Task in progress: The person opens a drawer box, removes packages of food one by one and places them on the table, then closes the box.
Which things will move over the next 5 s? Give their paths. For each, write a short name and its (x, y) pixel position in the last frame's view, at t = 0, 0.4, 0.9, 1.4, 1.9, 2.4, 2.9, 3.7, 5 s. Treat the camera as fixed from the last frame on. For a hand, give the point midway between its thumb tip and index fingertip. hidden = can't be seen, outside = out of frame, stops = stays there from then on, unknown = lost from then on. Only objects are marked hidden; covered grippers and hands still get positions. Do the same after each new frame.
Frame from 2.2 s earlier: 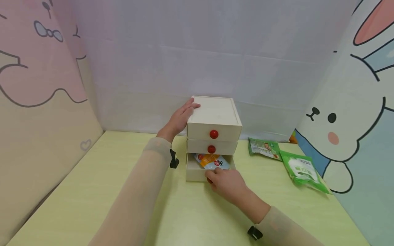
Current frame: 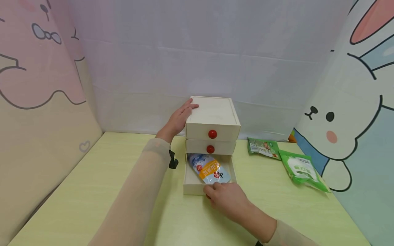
right hand: (208, 196) (207, 197) (207, 198) (207, 198) (205, 191) (209, 174) (212, 172) (213, 177) (215, 177)

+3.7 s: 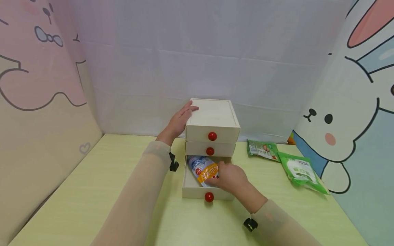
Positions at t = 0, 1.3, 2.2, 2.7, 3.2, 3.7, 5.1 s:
blue and orange food pouch: (207, 172) (206, 172) (207, 172) (208, 172) (211, 170) (218, 170) (267, 157)
right hand: (213, 179) (215, 179) (217, 178) (219, 174) (220, 163) (225, 161) (276, 145)

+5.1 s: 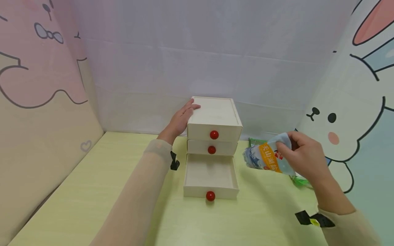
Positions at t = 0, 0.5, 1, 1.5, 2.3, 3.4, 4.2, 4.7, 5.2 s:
blue and orange food pouch: (269, 156) (265, 156) (255, 156) (256, 160) (259, 166) stops
right hand: (279, 144) (272, 144) (262, 146) (268, 152) (275, 163) (239, 169) (211, 198) (209, 200) (209, 196)

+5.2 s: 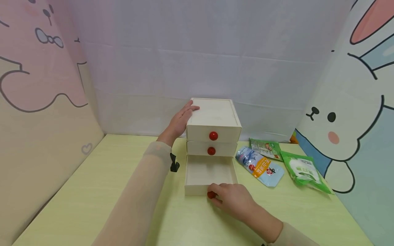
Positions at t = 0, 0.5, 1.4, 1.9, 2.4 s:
white bottom drawer with red knob: (211, 177) (211, 174) (210, 170) (210, 167) hidden
right hand: (210, 197) (209, 191) (209, 183) (208, 177) unknown

